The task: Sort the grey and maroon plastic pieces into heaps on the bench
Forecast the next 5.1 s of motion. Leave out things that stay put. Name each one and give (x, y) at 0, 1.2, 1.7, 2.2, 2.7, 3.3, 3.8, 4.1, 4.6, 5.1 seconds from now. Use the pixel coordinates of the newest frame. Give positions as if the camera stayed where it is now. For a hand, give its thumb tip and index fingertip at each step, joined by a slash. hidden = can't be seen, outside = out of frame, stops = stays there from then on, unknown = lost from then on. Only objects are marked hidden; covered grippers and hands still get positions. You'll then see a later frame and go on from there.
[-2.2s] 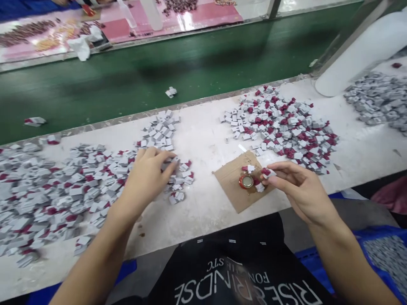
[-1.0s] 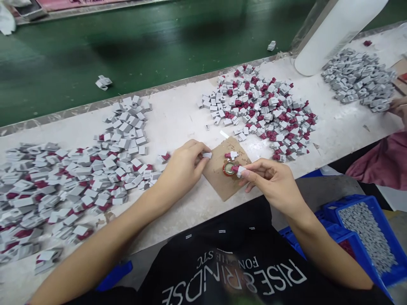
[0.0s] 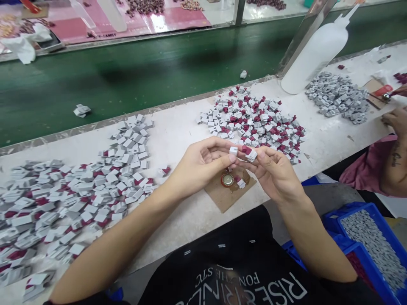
grey and maroon plastic piece: (250, 153) (186, 77) (156, 76) (114, 84) stops
small grey plastic block: (233, 151) (180, 77) (153, 78) (109, 87) stops
grey and maroon plastic piece: (244, 75) (244, 75) (206, 80) (196, 81) (215, 132) (236, 182) (236, 185) (236, 184) (249, 157) (245, 143)
small grey plastic block: hidden hidden hidden hidden hidden (185, 155) (191, 156) (193, 156) (211, 148) (230, 142)
left hand: (240, 157)/(238, 150) (197, 100)/(195, 99) (167, 94)/(163, 94) (133, 131)/(130, 121) (131, 131)/(131, 129) (193, 158)/(191, 154) (196, 159)/(193, 156) (195, 160)/(195, 156) (218, 157)/(214, 148) (240, 151)/(231, 144)
right hand: (255, 150)/(248, 157) (248, 109)/(243, 125) (211, 83)/(212, 82) (199, 89)/(194, 87) (221, 137)/(221, 137) (243, 181)/(240, 180) (240, 184)/(237, 185) (239, 182)/(237, 183) (250, 156)/(250, 155) (246, 145)/(244, 144)

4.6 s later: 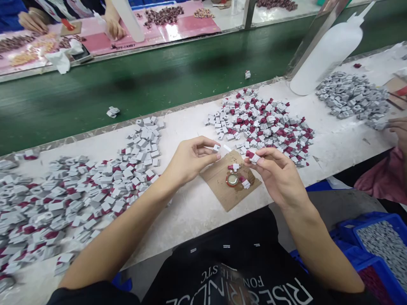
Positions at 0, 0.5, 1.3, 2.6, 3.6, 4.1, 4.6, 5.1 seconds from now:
grey and maroon plastic piece: (252, 157) (249, 143) (231, 128) (36, 120) stops
small grey plastic block: (217, 147) (233, 144) (224, 130) (32, 124) stops
grey and maroon plastic piece: (247, 75) (247, 75) (247, 75) (220, 123) (238, 176) (239, 176) (243, 166) (240, 141)
small grey plastic block: hidden hidden hidden hidden (212, 159) (206, 152) (204, 147) (228, 139)
left hand: (224, 157)/(220, 148) (244, 151)/(237, 144) (231, 136)/(227, 134) (157, 120)/(156, 119) (211, 165)/(213, 161) (205, 155)/(211, 153) (206, 150)/(210, 145) (236, 149)/(234, 142)
right hand: (254, 156)/(255, 156) (250, 146)/(249, 144) (230, 133)/(226, 129) (231, 134)/(228, 132) (244, 182)/(238, 179) (244, 180)/(237, 178) (246, 170)/(244, 167) (245, 146)/(242, 143)

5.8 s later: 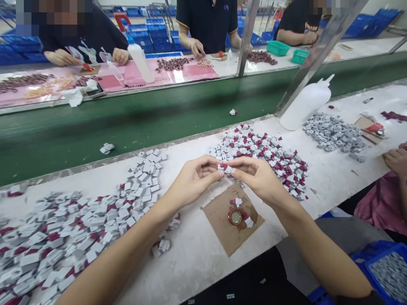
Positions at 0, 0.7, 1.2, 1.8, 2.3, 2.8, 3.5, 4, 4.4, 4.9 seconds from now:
grey and maroon plastic piece: (226, 169) (201, 124) (176, 134) stops
small grey plastic block: (221, 168) (200, 126) (99, 153) stops
grey and maroon plastic piece: (233, 112) (216, 113) (209, 148) (245, 218) (245, 227) (246, 223) (252, 185) (234, 170) (202, 122) (189, 129)
small grey plastic block: hidden hidden hidden hidden (192, 176) (196, 168) (241, 183) (228, 169) (198, 123) (186, 131)
grey and maroon plastic piece: hidden hidden (261, 114) (261, 114) (261, 114) (261, 114) (261, 114) (261, 114) (229, 116) (217, 124)
left hand: (227, 173)/(226, 168) (202, 127)/(201, 127) (216, 143)/(212, 146) (168, 162)/(168, 154) (193, 176)/(196, 173) (195, 168)/(197, 166) (244, 181)/(239, 176) (232, 175)/(232, 170) (203, 128)/(200, 128) (194, 132)/(193, 124)
right hand: (226, 172)/(221, 166) (218, 116)/(214, 114) (214, 156)/(215, 147) (251, 214)/(250, 213) (248, 222)/(246, 224) (249, 220)/(248, 221) (248, 178)/(247, 175) (232, 175)/(232, 171) (230, 117)/(230, 116) (218, 125)/(216, 122)

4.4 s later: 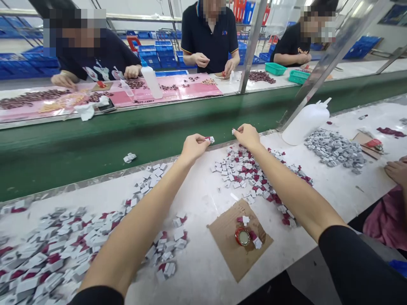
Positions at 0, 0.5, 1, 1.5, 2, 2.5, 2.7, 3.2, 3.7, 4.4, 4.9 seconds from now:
grey and maroon plastic piece: (211, 139) (199, 147) stops
small grey plastic block: (207, 141) (196, 148) stops
grey and maroon plastic piece: (234, 131) (223, 139) (259, 244) (258, 248) (256, 249) (268, 218) (266, 207) (264, 206) (261, 205) (247, 196) (209, 140)
small grey plastic block: hidden hidden hidden hidden (202, 186) (224, 193) (238, 199) (246, 198) (248, 198) (240, 194) (205, 140)
grey and maroon plastic piece: hidden hidden (274, 153) (274, 153) (274, 153) (274, 153) (274, 153) (274, 153) (274, 153) (274, 153) (221, 134)
left hand: (210, 143)/(208, 143) (201, 146)/(200, 139) (173, 175)/(171, 172) (174, 177)/(175, 173) (206, 191)/(204, 186) (230, 189)/(223, 193) (243, 201)/(234, 195) (253, 202)/(245, 195) (256, 203)/(246, 195) (245, 198)/(244, 194) (207, 143)/(206, 143)
right hand: (235, 132)/(235, 132) (224, 140)/(223, 138) (266, 248)/(259, 246) (259, 246)/(254, 247) (258, 247)/(253, 248) (267, 216)/(266, 210) (265, 205)/(262, 198) (262, 204)/(261, 198) (258, 202)/(257, 198) (245, 201)/(245, 196) (220, 136)/(220, 134)

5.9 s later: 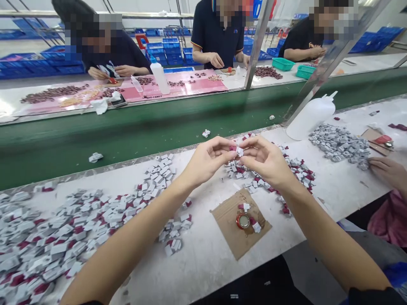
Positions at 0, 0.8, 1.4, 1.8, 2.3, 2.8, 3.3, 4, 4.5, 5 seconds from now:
grey and maroon plastic piece: (237, 151) (258, 221) (254, 223) (256, 225) (264, 213) (264, 196) (255, 197) (201, 135) (209, 130) (194, 146)
small grey plastic block: hidden hidden (204, 185) (212, 191) (228, 191) (253, 193) (249, 194) (198, 137) (206, 130) (191, 147)
grey and maroon plastic piece: (272, 117) (272, 117) (272, 117) (272, 117) (272, 117) (272, 117) (272, 117) (216, 126) (222, 125) (237, 183)
left hand: (240, 153)/(237, 148) (177, 174)/(173, 170) (205, 188)/(206, 185) (210, 193)/(215, 191) (231, 194)/(231, 189) (258, 197)/(250, 184) (252, 199)/(249, 191) (201, 139)/(200, 135) (209, 133)/(210, 128) (238, 181)/(233, 184)
right hand: (236, 157)/(241, 148) (263, 222)/(262, 221) (257, 224)/(254, 225) (259, 225)/(255, 227) (263, 212)/(263, 210) (265, 195)/(263, 192) (252, 197)/(252, 194) (213, 131)/(212, 126) (219, 125)/(224, 123) (238, 188)/(236, 183)

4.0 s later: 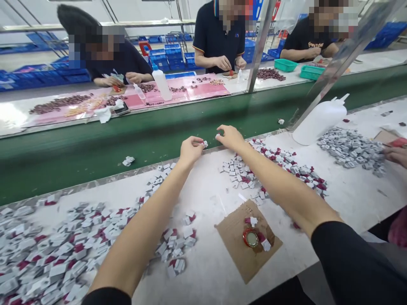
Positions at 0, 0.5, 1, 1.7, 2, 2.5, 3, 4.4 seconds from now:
grey and maroon plastic piece: (205, 143) (213, 138) (199, 161) stops
small grey plastic block: (202, 145) (210, 138) (195, 163) stops
grey and maroon plastic piece: (219, 132) (225, 132) (243, 203) (270, 251) (268, 252) (269, 248) (270, 220) (257, 223)
small grey plastic block: hidden hidden hidden hidden (183, 180) (221, 204) (244, 209) (247, 214)
left hand: (204, 147)/(203, 143) (213, 141)/(214, 135) (246, 197)/(241, 199) (185, 183)/(180, 181) (190, 183)/(188, 178) (219, 209)/(227, 204) (250, 218)/(242, 196) (260, 226)/(250, 212)
right hand: (217, 138)/(216, 133) (223, 133)/(228, 130) (247, 205)/(244, 199) (275, 250)/(272, 246) (269, 247)/(266, 247) (267, 244)/(265, 245) (273, 220)/(272, 214) (259, 220)/(259, 216)

